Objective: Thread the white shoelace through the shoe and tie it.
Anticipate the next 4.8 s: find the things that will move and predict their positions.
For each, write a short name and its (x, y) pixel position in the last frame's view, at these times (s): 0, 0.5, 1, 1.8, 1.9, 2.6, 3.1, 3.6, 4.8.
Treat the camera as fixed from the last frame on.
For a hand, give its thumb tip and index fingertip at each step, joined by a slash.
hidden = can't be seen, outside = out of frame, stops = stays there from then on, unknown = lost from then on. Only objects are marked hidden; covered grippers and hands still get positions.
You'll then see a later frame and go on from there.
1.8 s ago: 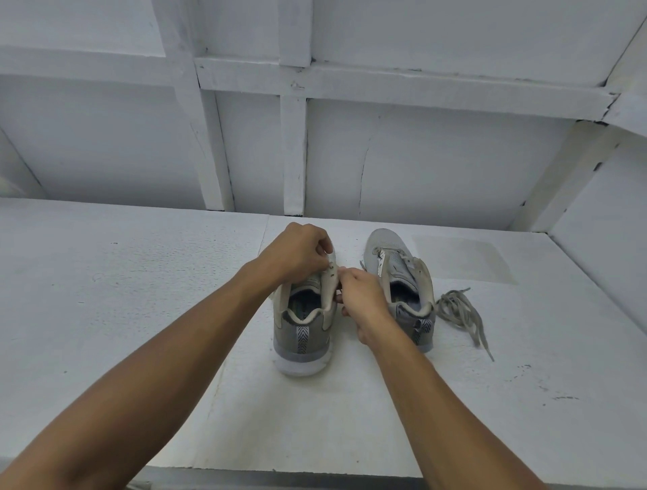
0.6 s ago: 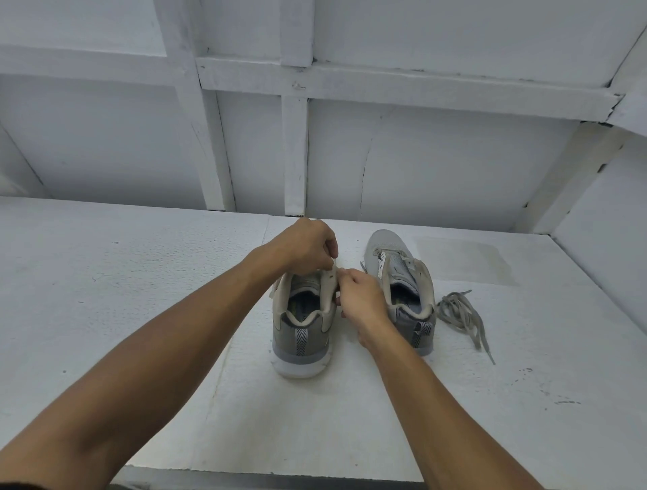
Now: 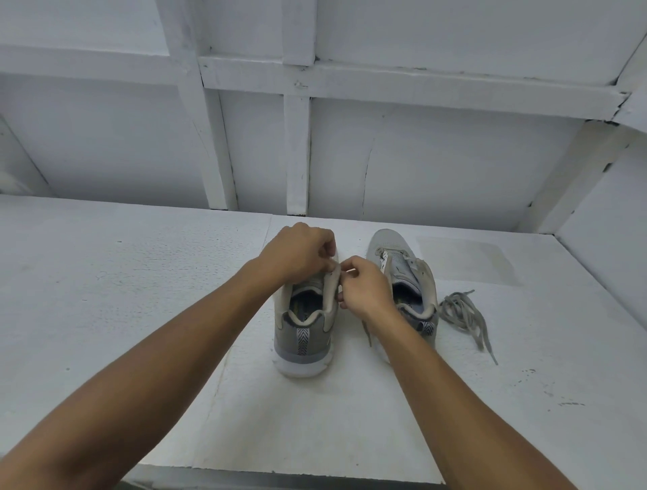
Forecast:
off-white shoelace: (338, 268) (345, 255) (335, 261) (350, 275) (346, 270) (339, 265) (303, 260) (291, 265) (288, 267)
left hand: (335, 261)/(331, 252) (295, 273)/(282, 276) (295, 273)/(283, 268) (347, 247)/(340, 255) (355, 239)/(350, 246) (296, 258)/(290, 251) (289, 263)/(293, 262) (273, 268)/(290, 264) (279, 263)/(293, 277)
right hand: (343, 272)/(332, 272) (427, 177)/(429, 171) (353, 243)/(355, 250) (376, 255)/(371, 239) (361, 253)/(363, 236) (357, 187)/(356, 185) (310, 254)/(305, 261) (299, 261)/(294, 265) (292, 260)/(290, 266)

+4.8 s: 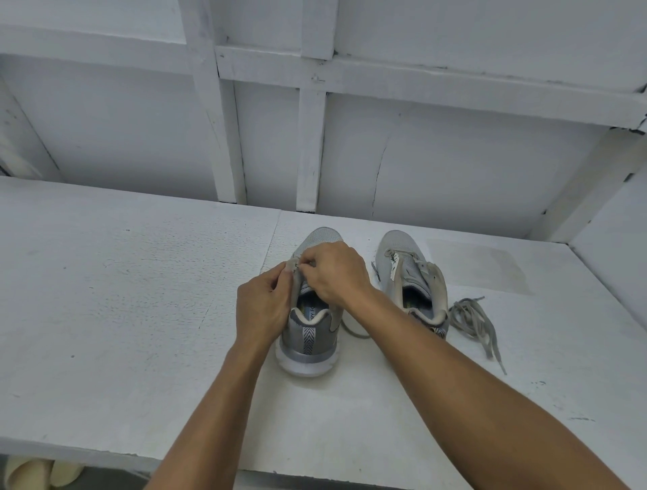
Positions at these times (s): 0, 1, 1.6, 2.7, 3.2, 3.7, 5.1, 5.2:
off-white shoelace: (297, 265) (305, 258) (310, 259) (332, 263) (337, 267) (338, 268) (355, 270) (356, 270)
left hand: (289, 260)/(303, 275) (270, 243)/(277, 254) (282, 261)/(280, 278) (326, 262)/(333, 253) (331, 266)/(336, 260) (333, 266)/(339, 262) (339, 253)/(348, 246) (347, 253)/(350, 257)
right hand: (302, 258)/(299, 264) (320, 261)/(312, 247) (331, 277)/(342, 284) (352, 281)/(345, 298) (353, 284)/(350, 296) (350, 281)/(345, 298) (404, 229)/(402, 224) (405, 228)/(402, 222)

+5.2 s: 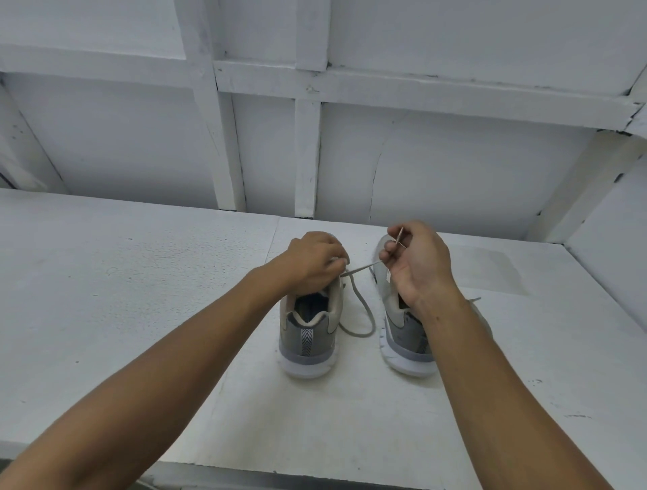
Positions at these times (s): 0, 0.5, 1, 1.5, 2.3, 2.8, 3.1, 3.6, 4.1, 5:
off-white shoelace: (352, 273) (356, 279) (348, 267) (339, 255) (343, 276) (302, 264) (298, 269) (295, 273) (302, 275) (310, 270)
left hand: (343, 256)/(347, 260) (353, 265)/(344, 268) (356, 240)/(352, 247) (348, 246)/(341, 252) (321, 262)/(317, 241) (295, 264)/(298, 270) (286, 272)/(295, 274) (288, 270)/(297, 274) (280, 270)/(286, 276) (279, 270)/(272, 279)
right hand: (398, 231)/(395, 225) (390, 244)/(382, 238) (354, 261)/(349, 258) (369, 222)/(370, 231) (378, 198)/(368, 191) (308, 257)/(303, 262) (301, 269)/(305, 274) (301, 272)/(301, 277) (305, 273)/(300, 272) (330, 282)/(335, 296)

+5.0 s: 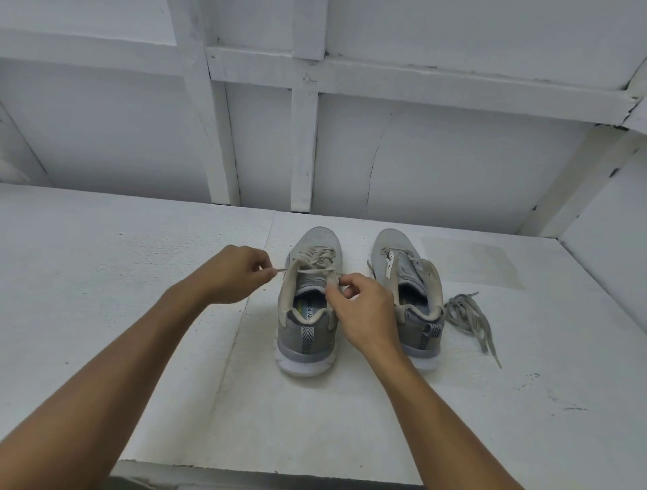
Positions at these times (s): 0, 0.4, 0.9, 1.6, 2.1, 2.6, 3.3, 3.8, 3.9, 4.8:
left hand: (277, 266)/(269, 275) (307, 275)/(297, 257) (286, 235)/(293, 238) (298, 240)/(298, 245) (302, 244)/(301, 248) (297, 257)/(305, 253) (293, 248)/(304, 248) (300, 237)/(296, 243) (297, 238)/(292, 243) (298, 245)/(300, 247)
right hand: (330, 278)/(335, 293) (327, 284)/(335, 286) (356, 245)/(348, 249) (332, 248)/(327, 251) (331, 249)/(329, 252) (329, 262)/(324, 257) (333, 260)/(329, 255) (332, 245)/(331, 248) (332, 249)/(336, 247) (340, 252)/(338, 263)

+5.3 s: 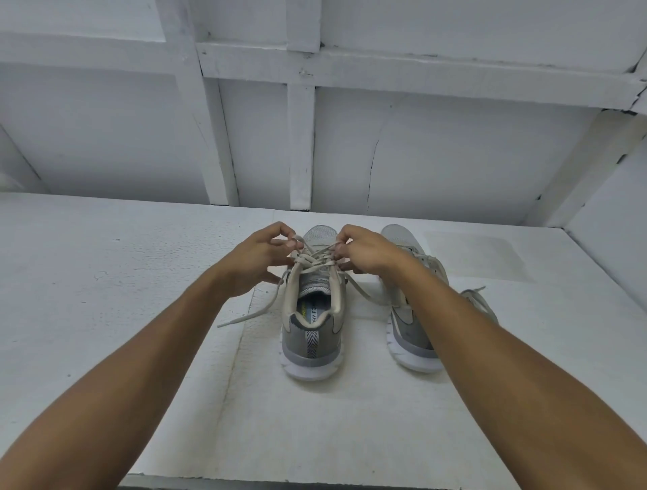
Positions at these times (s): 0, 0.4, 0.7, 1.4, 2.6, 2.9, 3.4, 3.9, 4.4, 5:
left hand: (296, 243)/(296, 247) (301, 250)/(303, 256) (299, 249)/(293, 253) (299, 249)/(298, 252) (300, 244)/(298, 254) (300, 253)/(302, 255) (297, 259)/(297, 262) (301, 259)/(297, 264) (300, 265)/(306, 264) (299, 262)/(304, 257)
right hand: (343, 251)/(337, 252) (335, 255)/(331, 257) (340, 259)/(342, 259) (345, 246)/(340, 252) (342, 248)/(337, 254) (334, 244)/(335, 257) (345, 261)/(346, 266) (337, 258)/(333, 261) (337, 266)/(333, 265) (339, 267)/(335, 266)

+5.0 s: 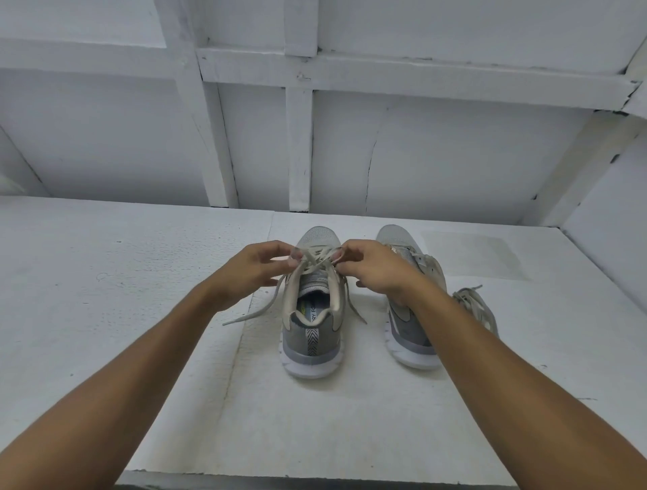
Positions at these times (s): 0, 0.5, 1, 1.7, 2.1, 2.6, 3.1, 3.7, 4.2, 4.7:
left hand: (298, 261)/(303, 257) (294, 258)/(299, 249) (295, 249)/(294, 257) (274, 272)/(271, 287) (298, 268)/(298, 270) (285, 270)/(288, 259) (285, 269)/(284, 275) (302, 284)/(304, 277) (307, 278)/(296, 275) (313, 292)/(301, 264)
right hand: (338, 266)/(334, 266) (334, 261)/(336, 265) (335, 256)/(340, 264) (367, 287)/(360, 291) (340, 268)/(337, 273) (350, 273)/(344, 267) (374, 277)/(357, 281) (317, 288)/(320, 279) (320, 284)/(328, 280) (328, 271)/(331, 265)

